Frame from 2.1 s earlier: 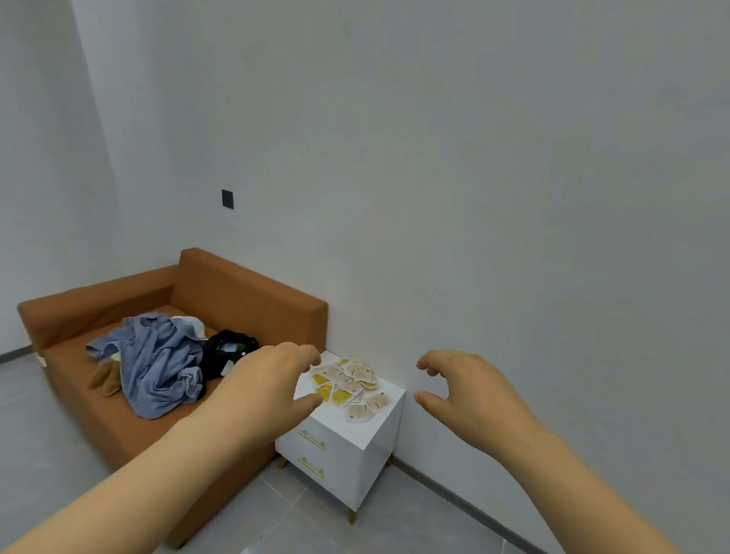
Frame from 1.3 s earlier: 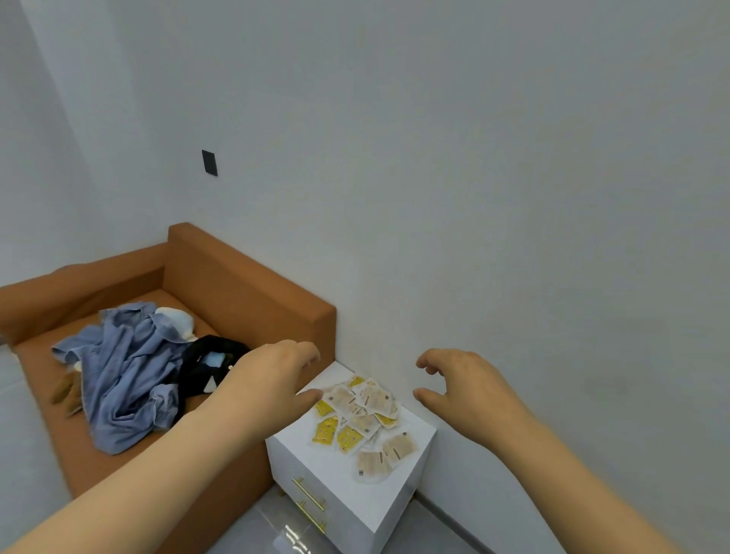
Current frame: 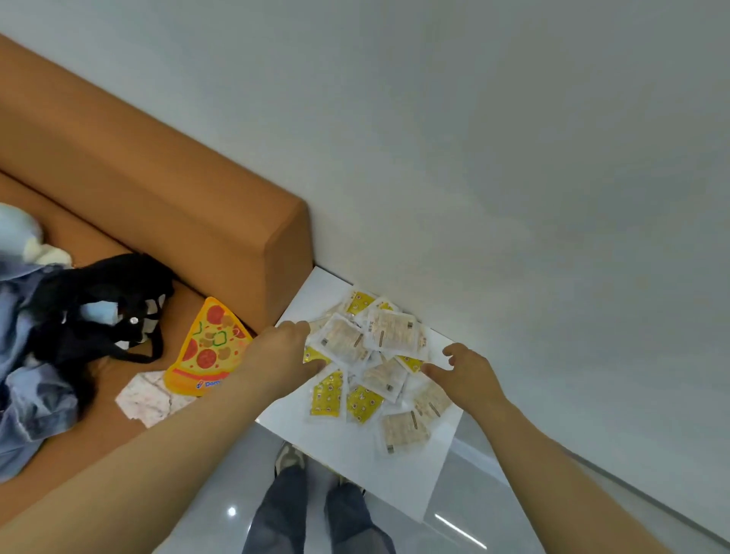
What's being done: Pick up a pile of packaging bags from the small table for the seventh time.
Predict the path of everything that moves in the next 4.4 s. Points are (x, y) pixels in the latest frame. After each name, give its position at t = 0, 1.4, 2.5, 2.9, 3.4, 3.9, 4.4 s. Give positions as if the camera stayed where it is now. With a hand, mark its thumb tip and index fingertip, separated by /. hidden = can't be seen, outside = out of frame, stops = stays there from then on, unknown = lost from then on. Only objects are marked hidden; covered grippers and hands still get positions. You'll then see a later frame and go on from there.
bunch of white and yellow packaging bags: (338, 342) (333, 344) (316, 300) (708, 195) hidden hidden hidden
bunch of white and yellow packaging bags: (396, 334) (393, 336) (476, 347) hidden hidden hidden hidden
left hand: (325, 358)/(303, 335) (329, 350)/(313, 331) (301, 305)/(285, 280) (712, 197)/outside unknown
right hand: (421, 363)/(444, 350) (394, 347)/(401, 344) (487, 369)/(478, 365) unknown

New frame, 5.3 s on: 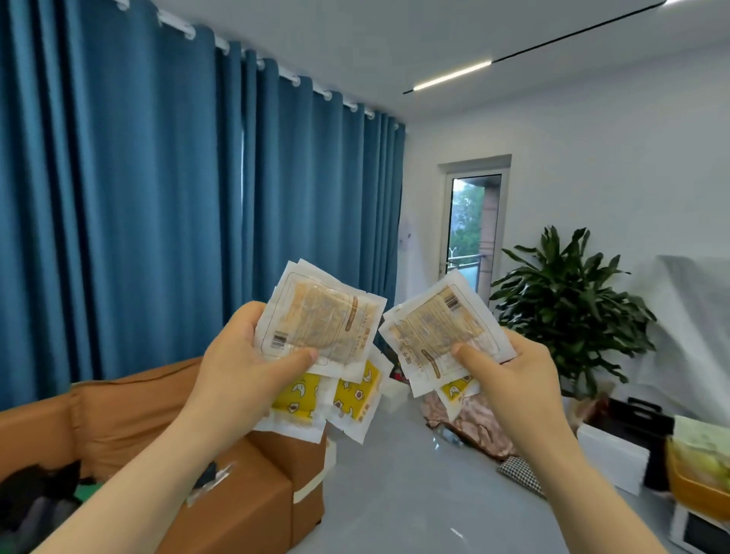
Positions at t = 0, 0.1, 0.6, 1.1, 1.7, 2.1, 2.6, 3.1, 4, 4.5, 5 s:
bunch of white and yellow packaging bags: (323, 342) (339, 334) (371, 293) (436, 282) (492, 286) (529, 287) (592, 309) (641, 322) outside outside outside
bunch of white and yellow packaging bags: (444, 337) (447, 333) (444, 294) (498, 288) (545, 295) (584, 306) (651, 337) (707, 361) outside outside outside
left hand: (317, 349)/(298, 319) (334, 337)/(317, 310) (362, 290)/(355, 274) (430, 279)/(426, 267) (486, 284)/(483, 273) (522, 286)/(521, 276) (585, 306)/(584, 298) (635, 319)/(635, 312) outside outside outside
right hand: (455, 345)/(451, 335) (455, 339)/(449, 333) (435, 293)/(427, 285) (488, 285)/(483, 280) (532, 290)/(527, 283) (562, 296)/(558, 288) (622, 319)/(617, 315) (673, 336)/(667, 330) outside outside outside

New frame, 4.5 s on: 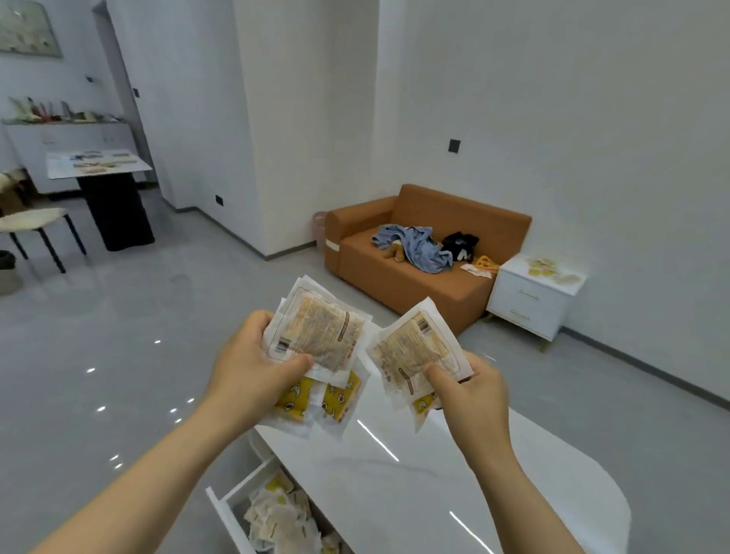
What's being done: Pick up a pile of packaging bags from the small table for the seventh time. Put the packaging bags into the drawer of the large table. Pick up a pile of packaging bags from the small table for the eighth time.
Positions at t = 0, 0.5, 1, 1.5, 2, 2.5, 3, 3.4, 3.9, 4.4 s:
bunch of white and yellow packaging bags: (319, 348) (316, 391) (324, 453) (316, 514) (310, 542) outside outside outside hidden hidden
bunch of white and yellow packaging bags: (416, 355) (421, 438) (408, 519) outside outside outside outside outside hidden hidden
left hand: (314, 359)/(297, 331) (305, 395)/(300, 368) (318, 446)/(314, 428) (314, 503)/(315, 483) (309, 528)/(314, 508) (323, 550)/(326, 519) (330, 508)/(340, 490) (384, 472)/(400, 454) outside unknown
right hand: (428, 366)/(421, 361) (407, 443)/(397, 438) (406, 505)/(395, 494) outside outside outside outside/(385, 552) (430, 546)/(458, 531) outside unknown

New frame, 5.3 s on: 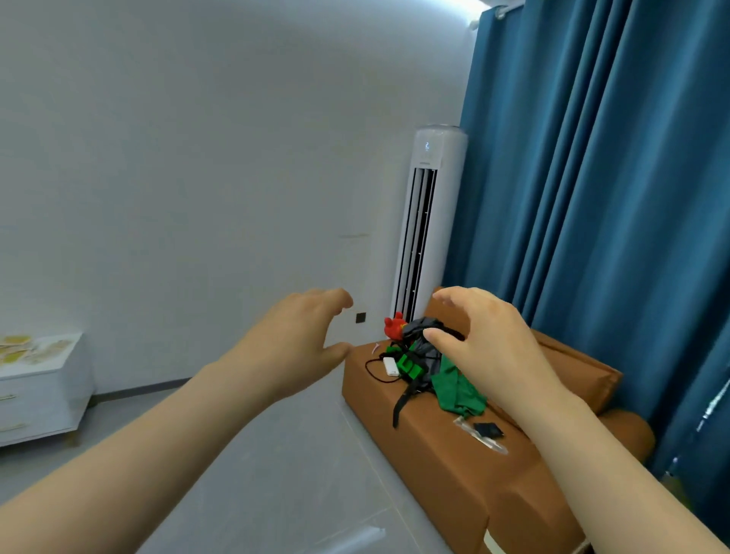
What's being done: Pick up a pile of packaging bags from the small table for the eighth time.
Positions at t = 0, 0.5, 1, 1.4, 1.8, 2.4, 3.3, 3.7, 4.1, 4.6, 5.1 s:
small bunch of yellow packaging bags: (11, 355) (11, 355) (11, 355) (11, 355) (11, 355) (11, 355) (11, 355) (11, 355) (11, 355) (11, 355) outside
left hand: (358, 334)/(360, 291) (280, 286)/(274, 261) (191, 265)/(185, 248) (160, 252)/(154, 239) (115, 253)/(106, 243) (24, 258)/(16, 250) outside outside outside outside outside
right hand: (424, 325)/(430, 287) (318, 275)/(317, 253) (218, 256)/(219, 241) (186, 243)/(184, 232) (143, 246)/(140, 237) (65, 253)/(63, 246) (31, 265)/(35, 263) (23, 282)/(32, 281) (38, 306)/(48, 305) (46, 336)/(57, 332) (52, 348)/(67, 338)

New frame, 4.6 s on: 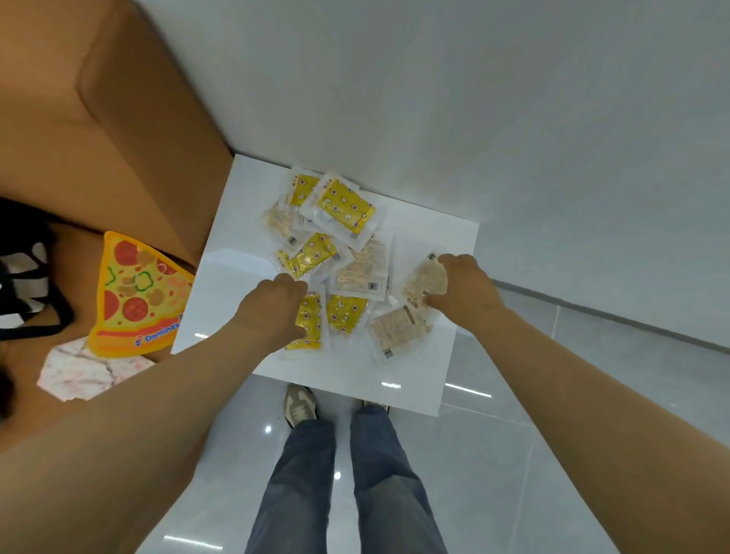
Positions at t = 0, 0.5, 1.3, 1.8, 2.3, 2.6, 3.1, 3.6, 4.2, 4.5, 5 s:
small bunch of yellow packaging bags: (307, 316) (308, 315) (302, 278) (311, 286) (281, 311) (280, 313) (267, 312) (233, 304) hidden hidden hidden
small bunch of beige-printed packaging bags: (425, 283) (421, 283) (392, 332) (417, 301) (361, 282) (353, 278) (372, 286) (422, 338) hidden hidden hidden
left hand: (307, 333)/(299, 292) (309, 357)/(295, 303) (299, 289)/(285, 256) (314, 299)/(291, 250) (283, 314)/(256, 286) (281, 314)/(254, 286) (269, 317)/(246, 309) (226, 305)/(206, 290) unknown
right hand: (423, 298)/(441, 260) (416, 294)/(446, 255) (402, 325)/(409, 310) (422, 290)/(438, 250) (360, 268)/(366, 254) (343, 258)/(381, 236) (374, 276)/(387, 276) (432, 305)/(448, 314) unknown

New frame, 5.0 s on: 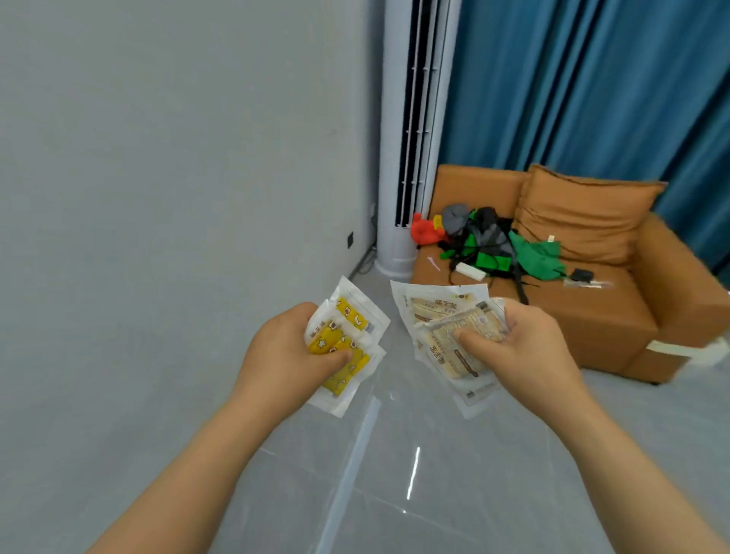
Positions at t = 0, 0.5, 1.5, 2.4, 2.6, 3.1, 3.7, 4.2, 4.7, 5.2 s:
small bunch of yellow packaging bags: (344, 345) (502, 340) outside outside outside outside outside outside hidden hidden
small bunch of beige-printed packaging bags: (452, 340) (586, 377) outside outside outside outside outside outside hidden hidden
left hand: (348, 352)/(337, 336) (505, 345)/(498, 333) outside/(726, 359) outside outside outside outside unknown
right hand: (458, 331)/(457, 321) (597, 381)/(598, 377) outside outside outside outside outside unknown

